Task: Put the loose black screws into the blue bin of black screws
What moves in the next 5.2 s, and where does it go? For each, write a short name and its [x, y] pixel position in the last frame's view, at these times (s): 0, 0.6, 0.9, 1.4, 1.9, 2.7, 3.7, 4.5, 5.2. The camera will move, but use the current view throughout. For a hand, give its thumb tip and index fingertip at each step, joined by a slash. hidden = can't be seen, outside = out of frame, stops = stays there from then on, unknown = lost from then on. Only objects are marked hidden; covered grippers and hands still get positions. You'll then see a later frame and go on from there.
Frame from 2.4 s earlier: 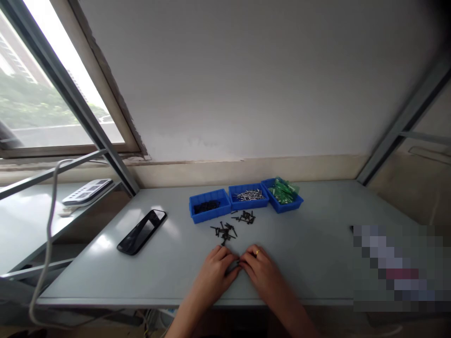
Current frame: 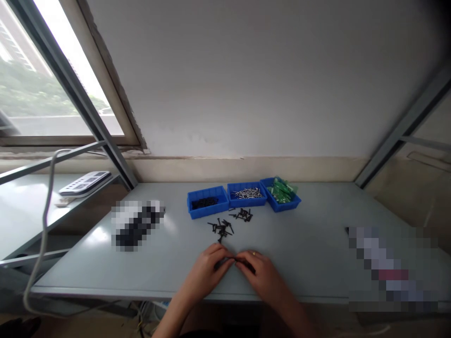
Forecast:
black screw: hidden hidden hidden hidden hidden [241, 238] [237, 255] stops
left hand: [231, 259]/[234, 263] [237, 267]/[237, 272] [230, 259]/[234, 261] [235, 265]/[236, 269] [212, 206]/[210, 195] [238, 239]/[240, 243] [236, 259]/[239, 260] stops
right hand: [239, 262]/[235, 264] [239, 264]/[236, 266] [239, 262]/[236, 263] [241, 262]/[237, 265] [243, 259]/[238, 249] [250, 251]/[246, 240] [242, 260]/[238, 262] [241, 264]/[238, 267] [243, 260]/[240, 259]

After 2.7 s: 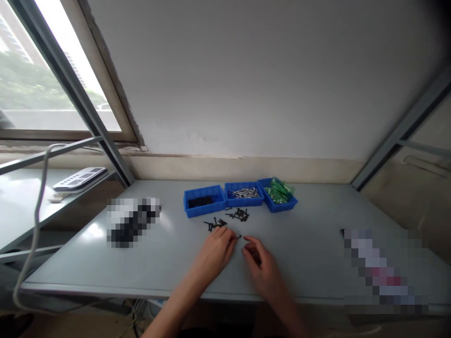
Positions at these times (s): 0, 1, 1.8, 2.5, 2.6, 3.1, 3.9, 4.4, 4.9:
black screw: [237, 238] [232, 254] [233, 257] [233, 256] [232, 255] [234, 257] hidden hidden hidden
left hand: [234, 238]/[236, 243] [231, 259]/[235, 260] [231, 260]/[233, 262] [230, 258]/[232, 261] [230, 258]/[231, 260] [233, 262]/[234, 265] [224, 234]/[227, 234] [235, 253]/[240, 254] [232, 259]/[235, 257]
right hand: [246, 251]/[242, 240] [237, 260]/[233, 261] [237, 263]/[233, 267] [238, 259]/[235, 259] [236, 262]/[233, 264] [239, 262]/[236, 261] [239, 260]/[233, 257] [242, 254]/[238, 247] [239, 258]/[235, 258]

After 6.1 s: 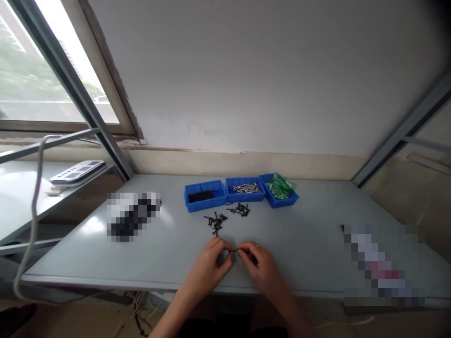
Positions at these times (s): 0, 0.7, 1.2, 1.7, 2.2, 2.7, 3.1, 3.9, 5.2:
left hand: [229, 254]/[232, 255] [236, 256]/[237, 261] [231, 251]/[232, 254] [231, 250]/[233, 252] [236, 258]/[237, 260] [231, 251]/[233, 253] [234, 256]/[235, 258] [206, 218]/[210, 217] [232, 251]/[235, 255]

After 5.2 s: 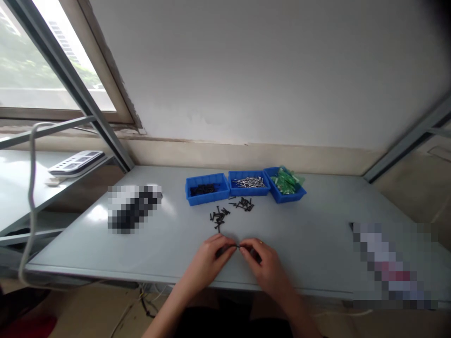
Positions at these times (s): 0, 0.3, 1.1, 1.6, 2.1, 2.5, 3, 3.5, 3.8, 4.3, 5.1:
left hand: [234, 247]/[237, 251] [234, 246]/[237, 250] [236, 249]/[238, 254] [236, 250]/[238, 255] [233, 248]/[235, 254] [237, 255]/[238, 260] [236, 253]/[237, 258] [204, 201]/[203, 197] [212, 222]/[211, 222] [228, 250]/[232, 250] [230, 253]/[232, 252]
right hand: [243, 250]/[239, 248] [243, 251]/[238, 248] [244, 251]/[239, 248] [244, 252]/[241, 249] [242, 252]/[239, 249] [244, 251]/[241, 250] [243, 254]/[241, 249] [242, 253]/[237, 248] [242, 255]/[236, 252] [241, 253]/[236, 247] [239, 257]/[235, 261]

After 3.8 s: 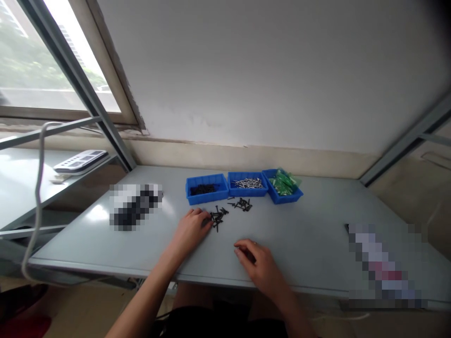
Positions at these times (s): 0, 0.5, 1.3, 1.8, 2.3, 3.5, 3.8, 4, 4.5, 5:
black screw: hidden hidden hidden hidden hidden hidden hidden hidden [209, 211] [232, 243]
left hand: [212, 221]/[211, 221] [226, 248]/[230, 248] [228, 250]/[230, 250] [232, 252]/[237, 252] [230, 249]/[234, 252] [204, 200]/[205, 199] [210, 215]/[216, 209] [212, 219]/[215, 219] [206, 214]/[206, 217] [232, 248]/[235, 243]
right hand: [239, 252]/[234, 249] [239, 251]/[234, 245] [236, 254]/[232, 258] [238, 254]/[232, 252] [238, 252]/[235, 247] [239, 252]/[234, 243] [239, 252]/[234, 244] stops

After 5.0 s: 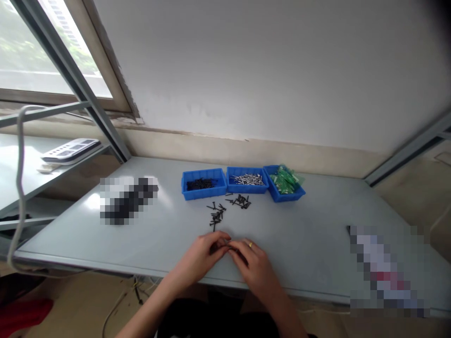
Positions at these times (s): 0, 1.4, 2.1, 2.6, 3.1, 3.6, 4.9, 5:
black screw: hidden hidden hidden hidden hidden [228, 240] [229, 253] [230, 253]
left hand: [228, 249]/[231, 243] [228, 255]/[232, 255] [226, 250]/[228, 252] [205, 208]/[205, 209] [208, 210]/[211, 208] [223, 246]/[225, 247] [225, 255]/[227, 257] [226, 256]/[227, 259]
right hand: [233, 252]/[227, 247] [235, 254]/[231, 251] [234, 253]/[230, 252] [238, 251]/[236, 237] [235, 254]/[229, 247] [235, 254]/[231, 242] [234, 259]/[229, 257] [237, 260]/[230, 257]

